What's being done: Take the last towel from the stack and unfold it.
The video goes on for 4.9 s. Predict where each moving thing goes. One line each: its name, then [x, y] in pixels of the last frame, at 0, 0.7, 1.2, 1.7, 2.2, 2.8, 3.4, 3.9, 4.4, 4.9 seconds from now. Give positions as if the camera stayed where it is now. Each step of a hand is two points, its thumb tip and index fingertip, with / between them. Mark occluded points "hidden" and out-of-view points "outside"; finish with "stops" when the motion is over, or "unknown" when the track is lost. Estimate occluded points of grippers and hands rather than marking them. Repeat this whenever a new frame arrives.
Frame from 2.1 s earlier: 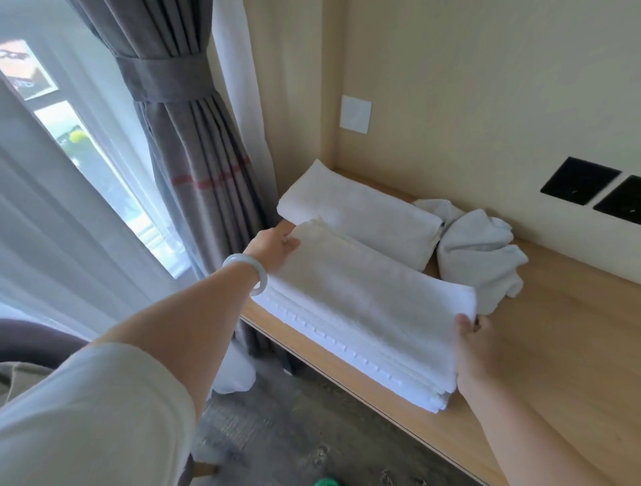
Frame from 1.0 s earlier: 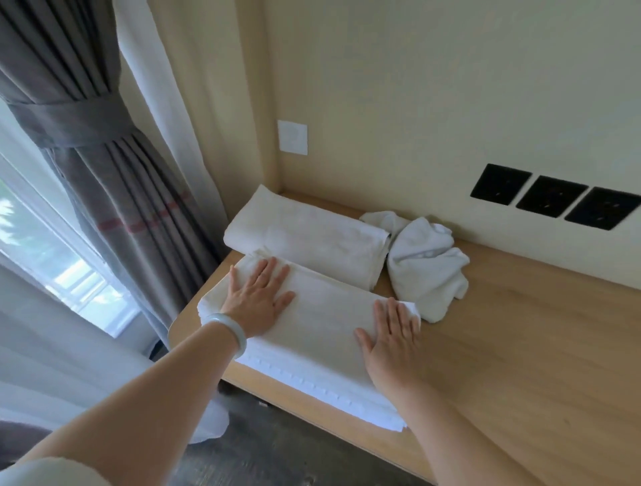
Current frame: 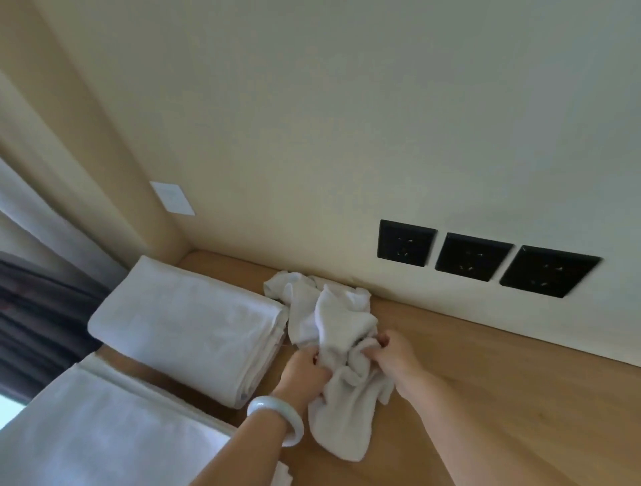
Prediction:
white towel with frayed edges: [343, 356] outside outside outside outside outside outside outside outside outside
left hand: [325, 369]/[332, 364] outside outside outside outside outside outside outside outside outside
right hand: [365, 348]/[369, 345] outside unknown

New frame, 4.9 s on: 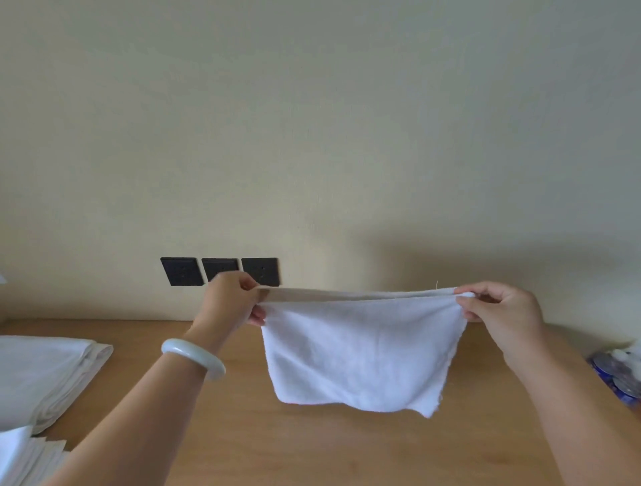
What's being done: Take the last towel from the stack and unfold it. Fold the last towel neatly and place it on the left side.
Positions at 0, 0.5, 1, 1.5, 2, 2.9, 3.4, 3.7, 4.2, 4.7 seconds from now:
white towel with frayed edges: [359, 349] [337, 333] [334, 344] [337, 353] [337, 306] [324, 418] [325, 419] [324, 422] [324, 428] [323, 429]
left hand: [260, 294]/[259, 299] [236, 272]/[243, 269] [241, 288]/[240, 284] [247, 297]/[244, 296] [244, 300]/[240, 294] outside outside outside outside outside
right hand: [461, 300]/[456, 294] [447, 293]/[441, 280] [445, 299]/[445, 292] [436, 307]/[438, 300] [432, 317]/[432, 309] outside outside outside outside [344, 357]/[335, 355]

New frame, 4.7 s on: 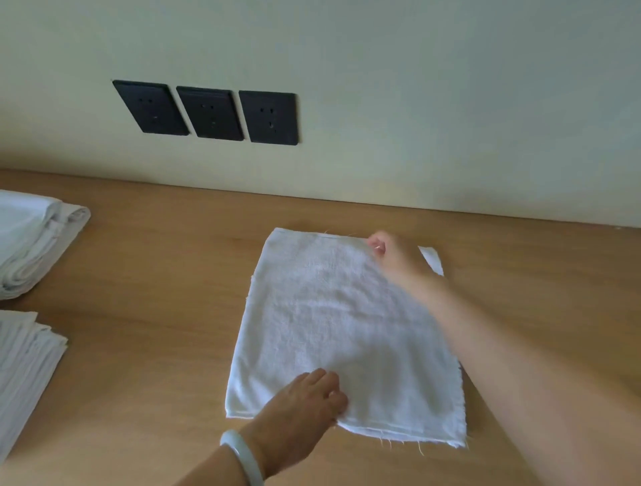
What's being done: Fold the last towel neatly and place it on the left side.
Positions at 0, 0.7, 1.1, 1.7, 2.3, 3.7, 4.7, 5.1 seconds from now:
white towel with frayed edges: [348, 329] [346, 330] [348, 331] [345, 329] [344, 327] [350, 327] [350, 315] [344, 315]
left hand: [334, 440]/[340, 423] [343, 407]/[342, 404] [344, 397]/[344, 396] [343, 405]/[345, 407] [344, 420]/[345, 419] [324, 261]/[311, 231] [317, 263]/[308, 232] [276, 237]/[269, 213]
right hand: [382, 248]/[368, 244] [347, 250]/[352, 247] [350, 233]/[349, 239] [353, 245]/[353, 248] [354, 234]/[348, 239] [417, 262]/[430, 257] [431, 247]/[434, 256] [436, 254]/[423, 254]

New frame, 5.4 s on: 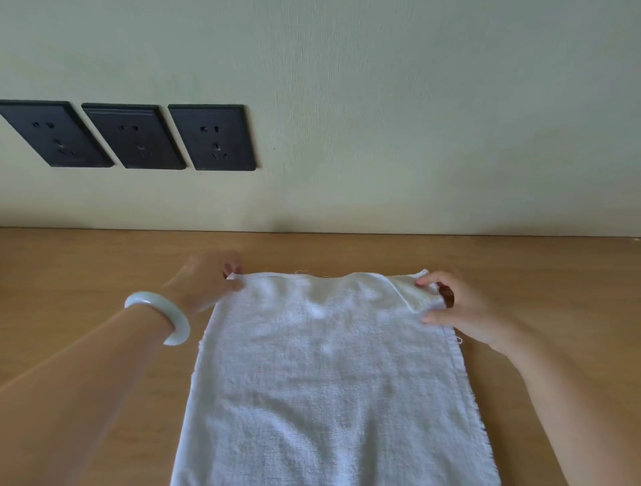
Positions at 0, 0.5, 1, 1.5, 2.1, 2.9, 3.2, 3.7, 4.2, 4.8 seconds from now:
white towel with frayed edges: [330, 381] [331, 380] [336, 380] [332, 376] [327, 388] [325, 391] [325, 394] [317, 397] [310, 402] [309, 412]
left hand: [241, 284]/[241, 278] [230, 280]/[222, 277] [225, 269]/[222, 259] [207, 294]/[206, 303] [195, 324]/[194, 332] [201, 388]/[179, 400] [193, 388]/[184, 406] [176, 391]/[170, 407] [156, 420]/[156, 433] outside
right hand: [420, 320]/[415, 289] [423, 270]/[435, 294] [424, 265]/[434, 264] [430, 271]/[436, 283] [437, 312]/[449, 329] [440, 379]/[456, 391] [439, 379]/[452, 384] [430, 393]/[451, 396] [454, 455]/[459, 468] outside

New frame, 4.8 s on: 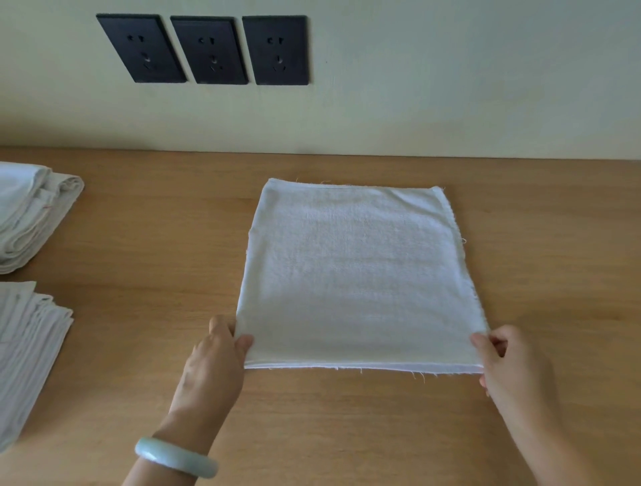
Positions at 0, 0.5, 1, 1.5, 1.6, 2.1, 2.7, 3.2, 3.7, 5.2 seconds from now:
white towel with frayed edges: [359, 273] [357, 277] [357, 277] [357, 277] [357, 277] [357, 277] [357, 277] [357, 277] [357, 277] [361, 315]
left hand: [245, 333]/[237, 335] [326, 294]/[312, 255] [312, 270]/[294, 234] [314, 229]/[299, 195] [323, 215]/[310, 186] [286, 208]/[260, 184] [262, 323]/[249, 286] [259, 334]/[245, 295] [262, 339]/[260, 300] [259, 279]/[270, 287]
right hand: [476, 333]/[480, 347] [356, 290]/[376, 263] [382, 249]/[403, 215] [390, 204]/[406, 180] [362, 214]/[365, 186] [412, 207]/[434, 184] [250, 245]/[255, 216] [229, 216]/[251, 184] [404, 347]/[407, 299] [457, 272]/[446, 284]

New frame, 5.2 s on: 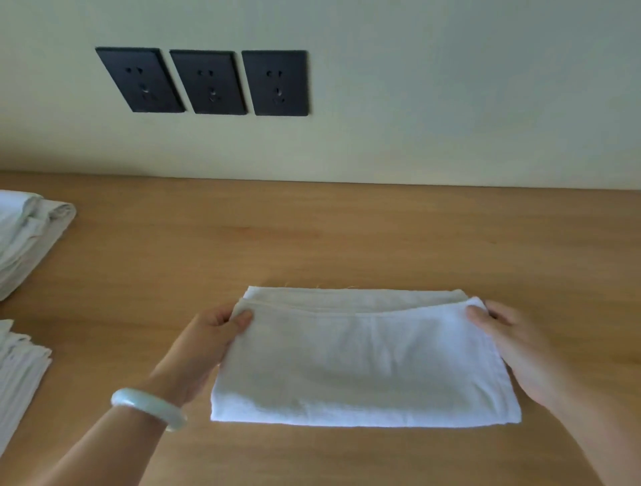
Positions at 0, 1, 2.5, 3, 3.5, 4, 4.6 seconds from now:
white towel with frayed edges: [363, 359] [364, 344] [358, 354] stops
left hand: [254, 316]/[265, 324] [271, 295]/[265, 283] [227, 404]/[216, 401] [213, 390]/[220, 406] [312, 392]/[298, 346] [306, 380]/[277, 333] [296, 385]/[269, 340]
right hand: [465, 310]/[454, 323] [446, 292]/[460, 286] [495, 410]/[490, 406] [495, 396]/[495, 408] [320, 437]/[332, 381] [384, 405]/[400, 355] [217, 342]/[226, 292]

